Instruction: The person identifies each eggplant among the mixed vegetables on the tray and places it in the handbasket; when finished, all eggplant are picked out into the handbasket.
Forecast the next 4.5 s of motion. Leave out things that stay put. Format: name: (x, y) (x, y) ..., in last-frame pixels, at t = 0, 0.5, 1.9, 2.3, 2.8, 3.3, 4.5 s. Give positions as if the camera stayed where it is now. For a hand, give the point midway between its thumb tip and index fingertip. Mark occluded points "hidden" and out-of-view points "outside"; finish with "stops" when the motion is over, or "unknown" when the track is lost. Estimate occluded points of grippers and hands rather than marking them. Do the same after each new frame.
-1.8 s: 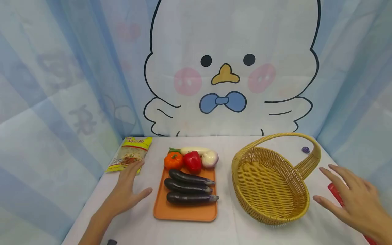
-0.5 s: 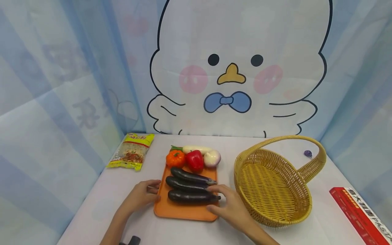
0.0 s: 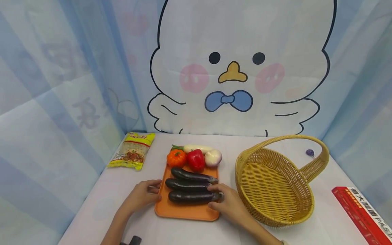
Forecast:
dark purple eggplant: (194, 197) (194, 197) (192, 196) (192, 196) (195, 196) (202, 203) (260, 188)
right hand: (209, 196) (210, 195) (206, 193) (207, 190) (209, 189) (219, 189) (265, 165)

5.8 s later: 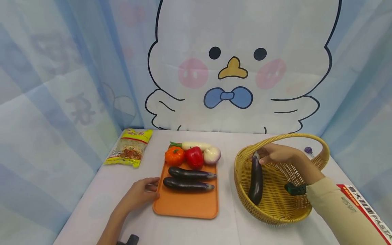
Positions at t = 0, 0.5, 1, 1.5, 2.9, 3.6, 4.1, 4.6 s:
right hand: (253, 159) (249, 161) (248, 165) (248, 165) (253, 164) (264, 172) (223, 190) (209, 186)

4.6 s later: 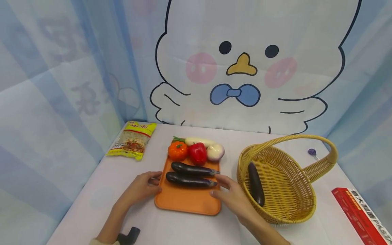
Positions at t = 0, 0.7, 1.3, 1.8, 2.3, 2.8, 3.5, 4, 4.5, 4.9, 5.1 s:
dark purple eggplant: (190, 181) (190, 181) (190, 181) (190, 180) (188, 180) (189, 177) (199, 181) (225, 196) (257, 196) (268, 187) (272, 184)
right hand: (213, 182) (208, 181) (208, 182) (208, 180) (207, 177) (206, 171) (220, 164) (240, 168) (266, 164) (274, 157) (276, 154)

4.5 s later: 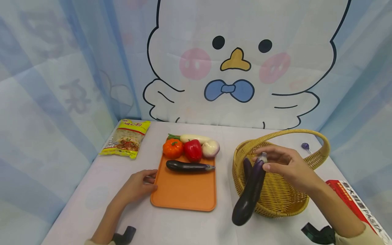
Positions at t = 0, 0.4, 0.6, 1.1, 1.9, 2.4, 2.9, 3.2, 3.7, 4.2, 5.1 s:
dark purple eggplant: (252, 191) (263, 182) (267, 178) (270, 174) (266, 176) (264, 176) stops
right hand: (260, 159) (269, 152) (270, 149) (270, 146) (262, 151) (259, 153) (256, 154) (256, 154) (257, 155) (265, 154) (213, 174)

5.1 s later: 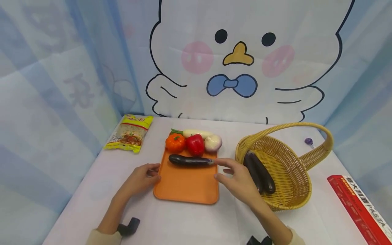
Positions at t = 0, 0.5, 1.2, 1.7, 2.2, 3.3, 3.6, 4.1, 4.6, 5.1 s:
dark purple eggplant: (192, 161) (192, 161) (193, 162) (193, 162) (193, 162) (193, 176) (203, 186) (238, 191) (264, 177) (273, 170)
right hand: (215, 167) (208, 160) (208, 160) (208, 161) (208, 159) (213, 158) (222, 163) (251, 162) (271, 151) (274, 144)

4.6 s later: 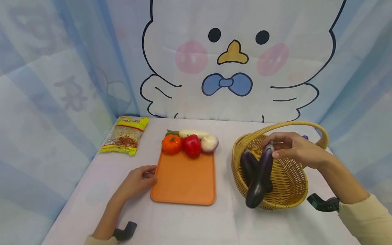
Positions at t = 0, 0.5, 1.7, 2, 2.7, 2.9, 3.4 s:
dark purple eggplant: (261, 177) (269, 169) (276, 171) (274, 172) (270, 172) stops
right hand: (267, 150) (270, 143) (270, 148) (266, 148) (260, 149) stops

